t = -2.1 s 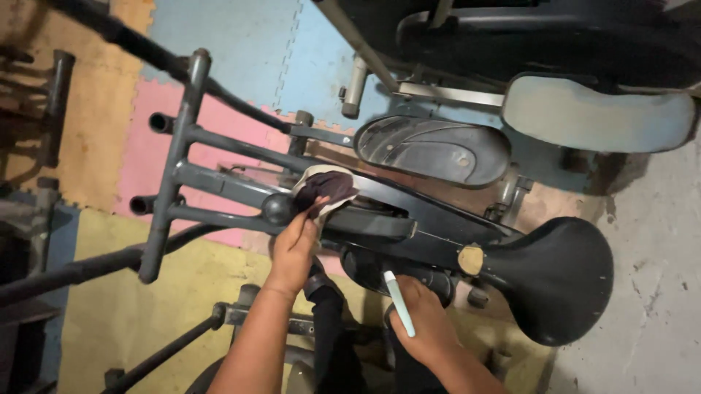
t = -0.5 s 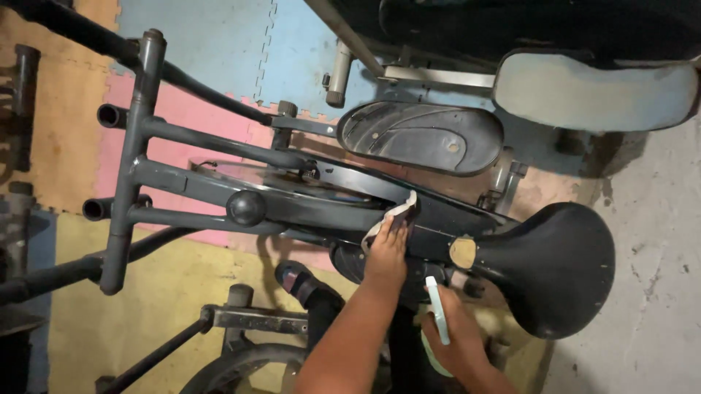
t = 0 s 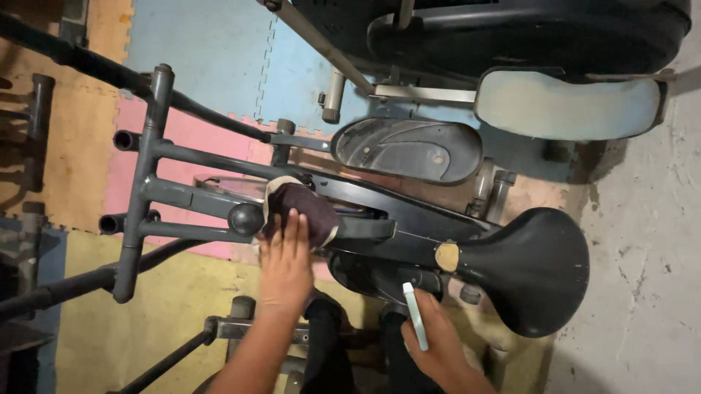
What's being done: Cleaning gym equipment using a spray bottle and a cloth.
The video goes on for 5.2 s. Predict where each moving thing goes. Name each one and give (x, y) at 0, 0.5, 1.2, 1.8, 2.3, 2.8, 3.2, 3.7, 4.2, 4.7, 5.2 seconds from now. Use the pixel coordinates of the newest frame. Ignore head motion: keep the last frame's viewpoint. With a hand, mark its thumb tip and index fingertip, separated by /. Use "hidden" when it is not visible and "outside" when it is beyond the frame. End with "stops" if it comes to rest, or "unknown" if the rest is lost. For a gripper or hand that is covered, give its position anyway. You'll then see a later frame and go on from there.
dark purple cloth with cream edge: (299, 212) (365, 208) (350, 218) (311, 202) (314, 212) (293, 244) (310, 244) (340, 252) (344, 277) (350, 279) (376, 230)
green spray bottle: (416, 322) (424, 324) (391, 318) (407, 331) (401, 312) (381, 365) outside outside outside outside outside
left hand: (308, 254)/(301, 217) (381, 229)/(385, 209) (349, 242)/(364, 217) (320, 226)/(320, 209) (286, 211)/(280, 207) (269, 254)/(271, 240) (285, 261)/(287, 234) (312, 273)/(324, 239) (322, 289)/(344, 265) (324, 290)/(354, 259) (349, 268)/(355, 230)
right hand: (408, 328)/(407, 290) (414, 328)/(415, 292) (384, 319)/(386, 279) (395, 336)/(403, 291) (400, 320)/(411, 284) (379, 361)/(379, 346) outside outside outside outside outside

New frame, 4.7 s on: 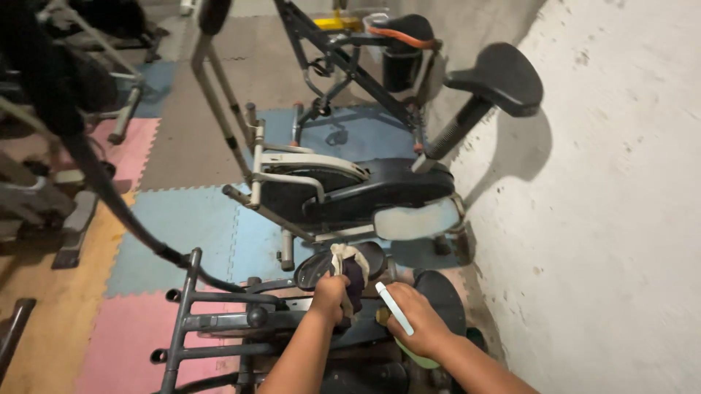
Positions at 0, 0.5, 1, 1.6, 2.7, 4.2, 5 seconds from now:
dark purple cloth with cream edge: (350, 276) (352, 264) (394, 288) (393, 323) (369, 302) (431, 262) (400, 278)
green spray bottle: (399, 318) (416, 289) (452, 271) (451, 288) (443, 269) (478, 263) (475, 270)
left hand: (344, 281)/(349, 271) (349, 278)/(346, 270) (403, 297)/(391, 289) (393, 332)/(388, 330) (383, 310)/(374, 310) (454, 273)/(447, 252) (427, 287)/(411, 265)
right hand: (392, 321)/(382, 288) (410, 295)/(389, 272) (451, 279)/(424, 268) (447, 295)/(422, 279) (439, 275)/(422, 262) (477, 270)/(462, 256) (474, 275)/(456, 263)

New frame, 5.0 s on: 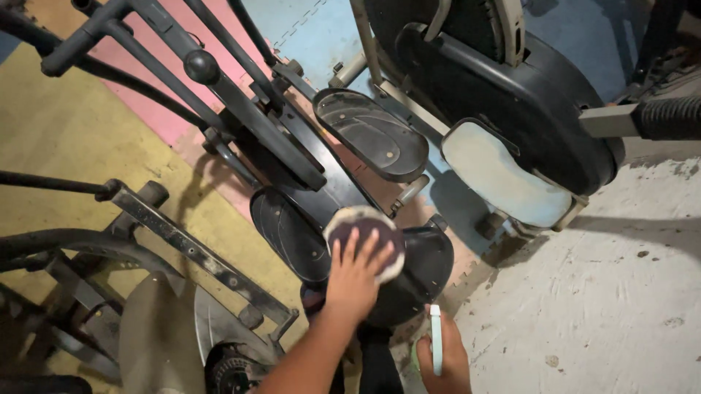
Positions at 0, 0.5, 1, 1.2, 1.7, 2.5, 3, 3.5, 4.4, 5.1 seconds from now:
dark purple cloth with cream edge: (365, 241) (398, 283) (346, 237) (332, 272) (292, 321) (242, 387) (172, 183) (193, 190) (189, 288) (218, 148)
green spray bottle: (434, 344) (428, 342) (419, 346) (407, 354) outside outside (118, 392) (47, 385) outside (185, 377)
left hand: (375, 281)/(390, 246) (416, 330)/(424, 296) (342, 267)/(343, 244) (302, 262)/(313, 254) (272, 326)/(281, 295) outside/(233, 350) (144, 151)/(179, 150) (180, 155)/(212, 162) (173, 266)/(208, 260) (208, 120)/(227, 127)
right hand: (426, 345)/(429, 312) (417, 341)/(424, 312) (411, 343)/(411, 309) (396, 350)/(397, 314) outside outside (109, 366)/(97, 278) (47, 357)/(88, 279) outside (179, 361)/(253, 344)

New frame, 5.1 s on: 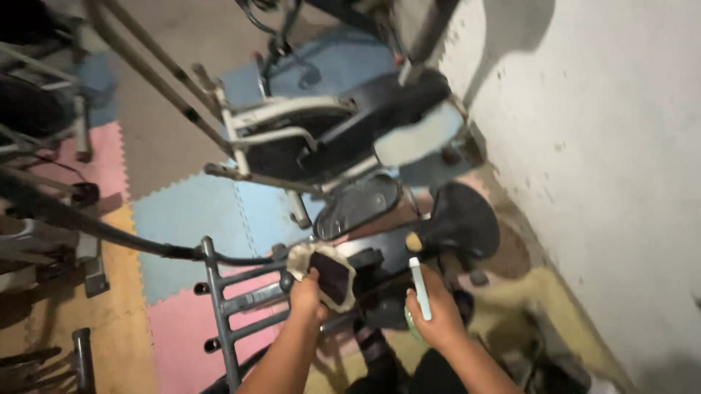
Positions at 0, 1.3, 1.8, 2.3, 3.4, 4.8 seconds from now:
dark purple cloth with cream edge: (325, 276) (395, 239) (395, 214) (385, 267) (393, 231) (331, 253)
green spray bottle: (418, 297) (428, 261) (425, 264) (417, 263) (417, 261) (392, 259)
left hand: (312, 271)/(317, 269) (402, 252)/(401, 233) (402, 230)/(403, 208) (389, 288)/(390, 266) (401, 241)/(402, 224) (335, 234)/(330, 239)
right hand: (411, 295)/(415, 265) (423, 263)/(419, 246) (421, 267)/(417, 251) (413, 266)/(408, 249) (413, 264)/(410, 249) (389, 264)/(382, 248)

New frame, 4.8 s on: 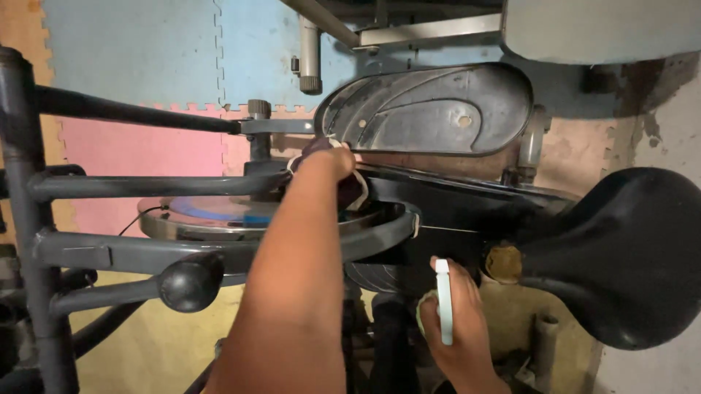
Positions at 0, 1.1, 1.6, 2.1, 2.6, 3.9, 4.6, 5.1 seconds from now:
dark purple cloth with cream edge: (334, 177) (444, 226) (321, 244) (406, 231) (432, 173) (343, 173) (577, 253) outside
green spray bottle: (441, 305) (434, 320) (409, 332) (423, 331) (437, 333) (454, 345) outside outside
left hand: (356, 151)/(344, 147) (427, 254)/(456, 228) (306, 260)/(305, 247) (405, 258)/(427, 228) (443, 217)/(466, 174) (388, 174)/(354, 144) (569, 318)/(618, 269) outside
right hand: (428, 307)/(434, 264) (421, 319)/(432, 276) (394, 327)/(405, 286) (410, 328)/(423, 286) (422, 331)/(437, 292) (441, 341)/(450, 296) outside/(538, 359) outside/(656, 393)

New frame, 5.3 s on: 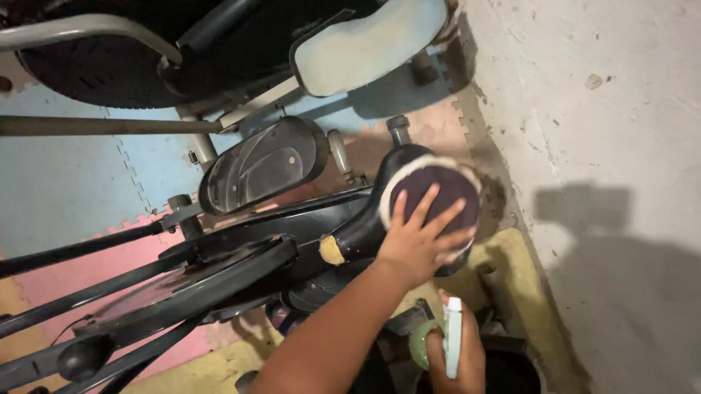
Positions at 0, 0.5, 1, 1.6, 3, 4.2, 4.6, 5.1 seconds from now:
dark purple cloth with cream edge: (433, 202) (414, 233) (423, 165) (375, 215) outside outside hidden hidden
green spray bottle: (446, 339) (445, 339) (467, 343) (452, 378) outside hidden hidden hidden
left hand: (451, 258)/(470, 228) (434, 288)/(451, 256) (472, 188)/(465, 150) (389, 244)/(385, 207) outside unknown
right hand: (434, 338)/(445, 300) (433, 335)/(442, 297) (455, 342)/(461, 301) (438, 375)/(445, 332) outside unknown

